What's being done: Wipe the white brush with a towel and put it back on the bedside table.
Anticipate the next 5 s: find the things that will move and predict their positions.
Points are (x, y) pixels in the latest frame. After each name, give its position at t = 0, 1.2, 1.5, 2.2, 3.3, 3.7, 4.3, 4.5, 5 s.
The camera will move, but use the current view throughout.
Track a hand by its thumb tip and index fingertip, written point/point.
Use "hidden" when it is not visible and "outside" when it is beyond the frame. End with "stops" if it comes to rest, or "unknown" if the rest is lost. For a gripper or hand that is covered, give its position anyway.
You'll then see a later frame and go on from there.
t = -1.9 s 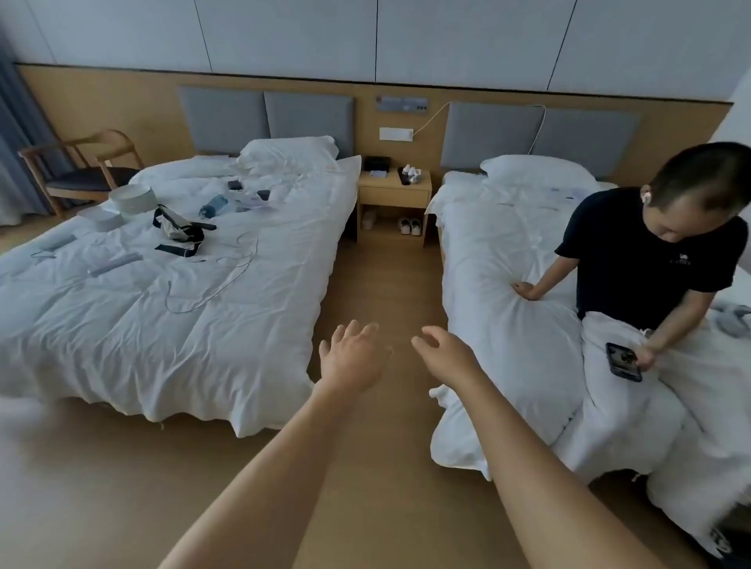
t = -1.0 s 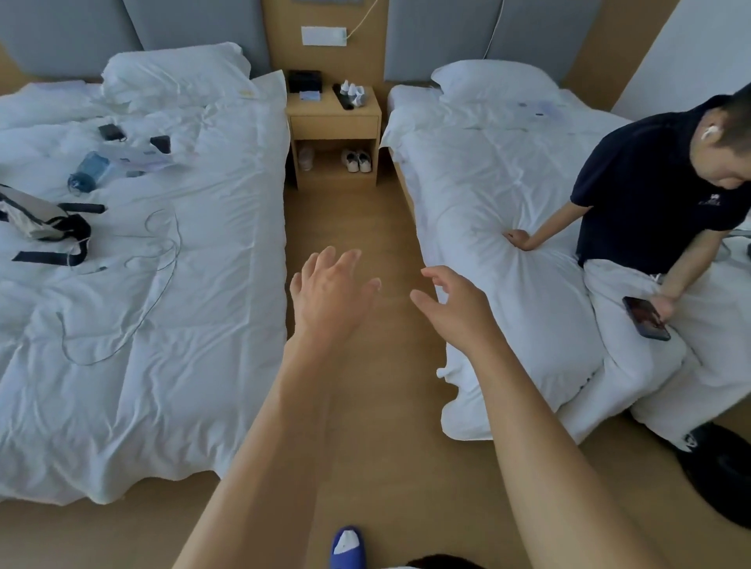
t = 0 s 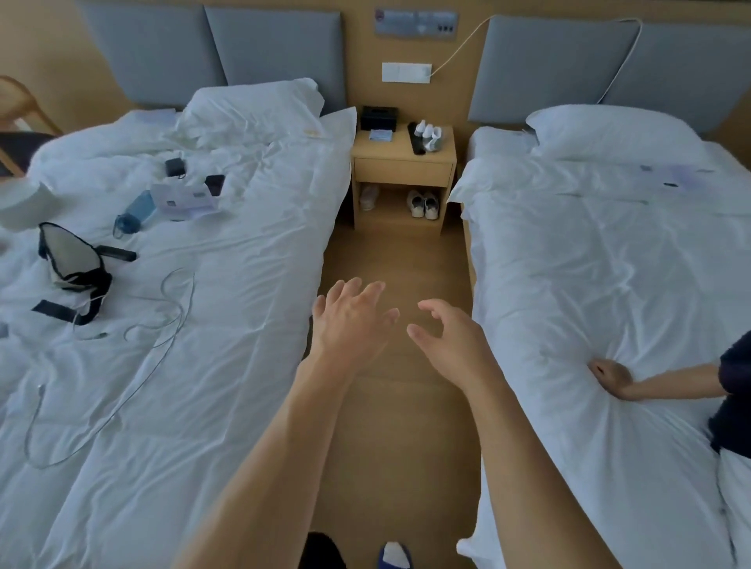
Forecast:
left hand: (394, 305)/(380, 278) (394, 143)/(391, 126) (393, 123)/(389, 109) (416, 91)/(410, 83) (400, 84)/(398, 78) (398, 95)/(394, 94) (383, 125)/(375, 125) (380, 131)/(370, 130) (380, 132)/(380, 133)
right hand: (409, 323)/(419, 298) (410, 151)/(420, 144) (408, 129)/(415, 122) (428, 95)/(431, 91) (414, 86)/(418, 86) (415, 92)/(417, 94) (427, 121)/(428, 121) (434, 128)/(439, 124) (440, 133)/(441, 133)

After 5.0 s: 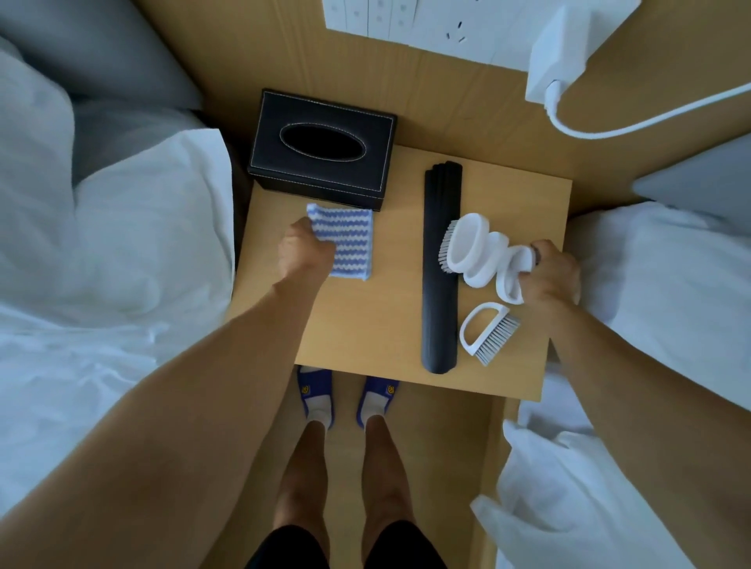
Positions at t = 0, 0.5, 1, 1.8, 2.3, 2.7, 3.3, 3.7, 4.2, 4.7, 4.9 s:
blue and white zigzag towel: (341, 241) (387, 234) (577, 108) hidden hidden hidden hidden hidden hidden hidden hidden
white loop-handled scrub brush: (516, 273) (522, 270) (514, 269) (729, 273) hidden hidden hidden hidden hidden hidden hidden
left hand: (323, 243)/(323, 234) (374, 238)/(378, 216) (465, 204)/(616, 145) unknown
right hand: (524, 270)/(528, 250) (532, 280)/(547, 238) (573, 272)/(567, 182) unknown

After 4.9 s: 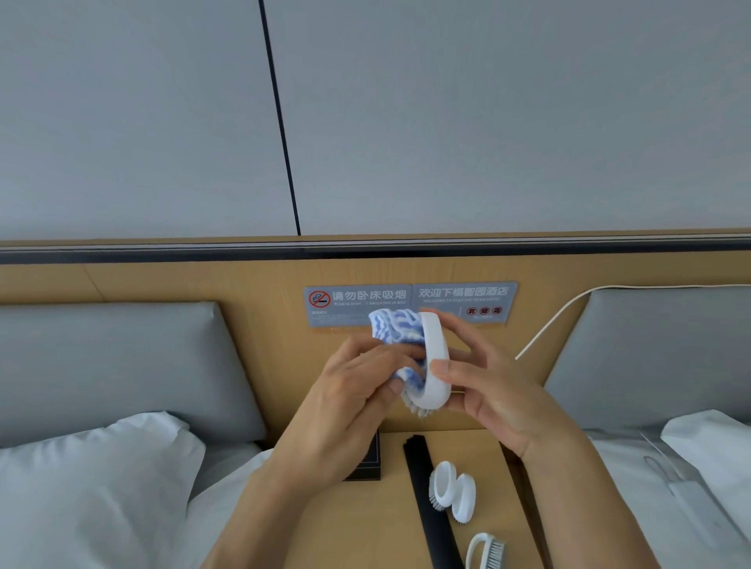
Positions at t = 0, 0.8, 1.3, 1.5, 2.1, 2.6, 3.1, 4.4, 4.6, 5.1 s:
blue and white zigzag towel: (401, 338) (394, 350) (399, 396) (389, 380) (384, 360) (372, 355) (361, 372) (355, 383) stops
white loop-handled scrub brush: (431, 363) (420, 360) (419, 352) (410, 342) (415, 328) (404, 329) (396, 351) (387, 363) (387, 360) (387, 353)
left hand: (401, 371)/(425, 373) (389, 356)/(414, 331) (416, 404)/(414, 362) (400, 380)/(404, 352) (399, 373)/(389, 333) (371, 357)/(373, 328) (368, 333)/(366, 319) (365, 315)/(354, 332) (367, 330)/(356, 332) (378, 399)/(361, 376)
right hand: (427, 370)/(420, 315) (420, 357)/(409, 315) (416, 353)/(411, 316) (398, 354)/(407, 306) (400, 338)/(412, 304) (399, 352)/(411, 298) (387, 372)/(404, 302) (385, 382)/(394, 310) (384, 379)/(395, 315) (389, 370)/(384, 341)

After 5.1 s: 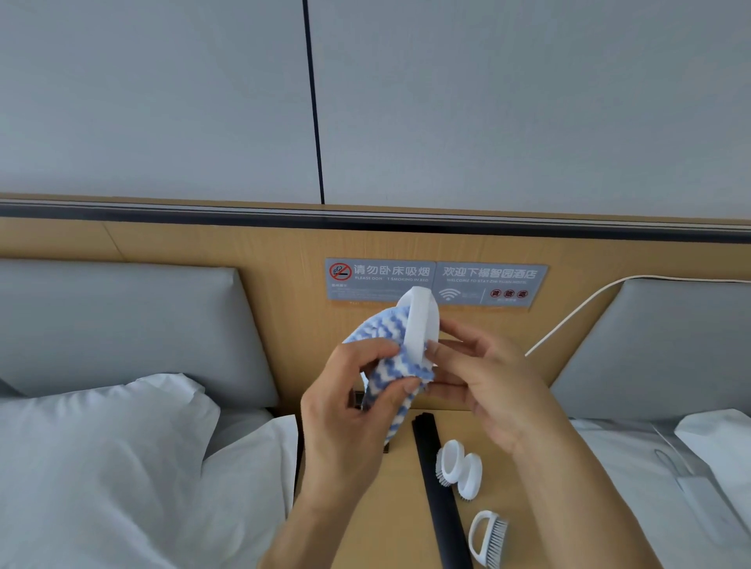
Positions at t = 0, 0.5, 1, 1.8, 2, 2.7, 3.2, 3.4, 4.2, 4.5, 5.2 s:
blue and white zigzag towel: (392, 361) (380, 349) (376, 409) (284, 484) (281, 493) (276, 497) (281, 503) (292, 497) (378, 492) (389, 497) (412, 389)
white loop-handled scrub brush: (419, 330) (413, 359) (405, 398) (340, 511) (328, 513) (311, 506) (306, 532) (312, 530) stops
white loop-handled scrub brush: (488, 539) (488, 539) (488, 539) (488, 539) (488, 539) (488, 539) (488, 539) (488, 539) (484, 534) (488, 538) (448, 397)
left hand: (411, 376)/(396, 351) (391, 351)/(395, 326) (380, 407)/(381, 400) (280, 455)/(276, 460) (275, 466)/(271, 471) (273, 472)/(267, 475) (276, 478)/(273, 480) (288, 471)/(285, 472) (376, 468)/(375, 467) (387, 472)/(385, 472) (413, 363)/(421, 350)
right hand: (420, 347)/(414, 318) (420, 367)/(410, 336) (411, 408)/(407, 388) (351, 526)/(360, 517) (338, 531)/(342, 525) (321, 523)/(328, 517) (320, 542)/(333, 536) (345, 526)/(359, 519) (474, 530)/(496, 518) (485, 538)/(499, 524) (458, 404)/(448, 371)

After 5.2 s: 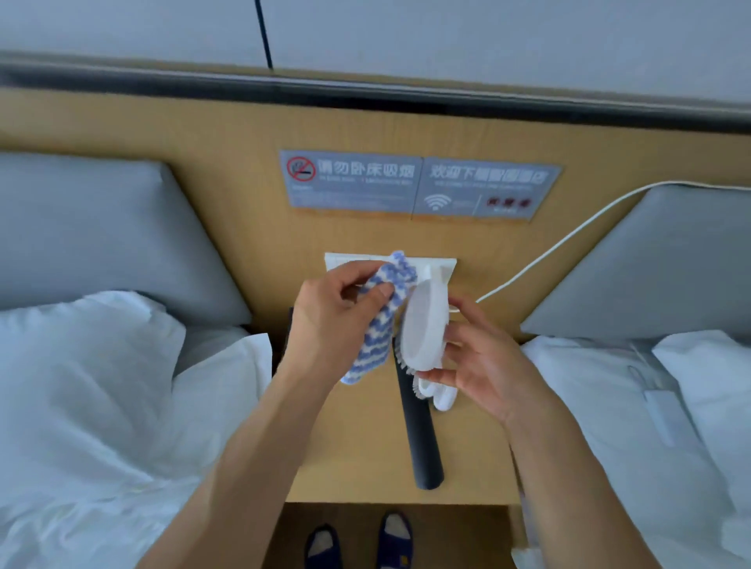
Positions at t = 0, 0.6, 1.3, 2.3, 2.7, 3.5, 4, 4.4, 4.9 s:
blue and white zigzag towel: (380, 317) (410, 201) (363, 268) (370, 300) (329, 307) (357, 285) (370, 310) (366, 283) (371, 295)
white loop-handled scrub brush: (424, 325) (448, 244) (410, 283) (427, 248) (398, 251) (400, 289) (416, 296) (408, 281) (414, 288)
left hand: (383, 286)/(393, 270) (427, 235)/(450, 183) (363, 285)/(396, 226) (400, 315)/(386, 247) (348, 267)/(355, 222) (374, 283)/(387, 227) (371, 293)/(394, 311) (367, 260)/(392, 266) (373, 290)/(407, 305)
right hand: (435, 333)/(426, 295) (458, 249)/(442, 188) (413, 280)/(404, 201) (422, 258)/(438, 210) (454, 231)/(428, 234) (407, 286)/(396, 218) (427, 300)/(407, 224) (421, 279)/(400, 209) (424, 285)/(401, 226)

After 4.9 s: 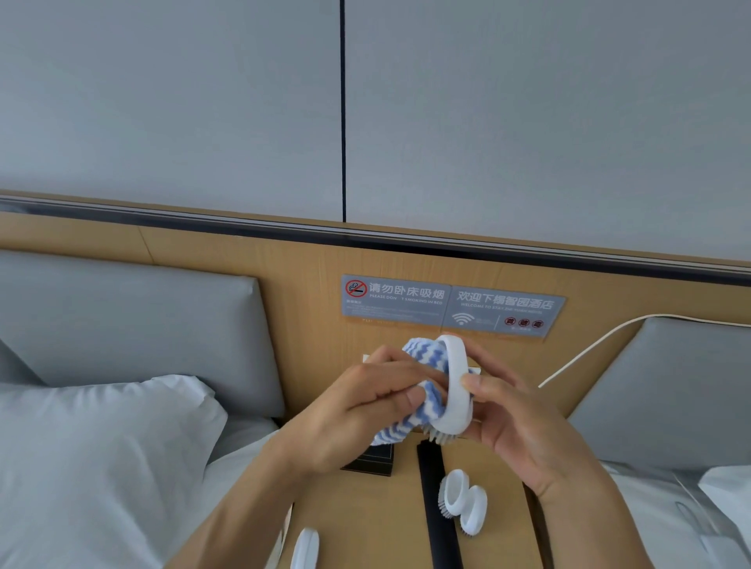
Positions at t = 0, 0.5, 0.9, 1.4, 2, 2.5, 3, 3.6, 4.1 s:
blue and white zigzag towel: (420, 389) (421, 395) (417, 391) (416, 390) (408, 398) (416, 406) (387, 400) (393, 411) (404, 406)
white loop-handled scrub brush: (451, 387) (452, 362) (451, 357) (452, 352) (448, 361) (442, 363) (424, 377) (427, 378) (433, 367)
left hand: (422, 386)/(446, 399) (437, 403)/(443, 363) (444, 385)/(434, 356) (429, 385)/(430, 353) (422, 360)/(428, 340) (431, 377)/(420, 364) (403, 340)/(386, 335) (417, 364)/(397, 347) (435, 409)/(402, 363)
right hand: (459, 385)/(440, 341) (450, 364)/(446, 327) (455, 367)/(456, 321) (442, 379)/(464, 317) (438, 384)/(466, 308) (435, 381)/(457, 340) (432, 401)/(430, 336) (427, 397)/(439, 340) (435, 385)/(439, 349)

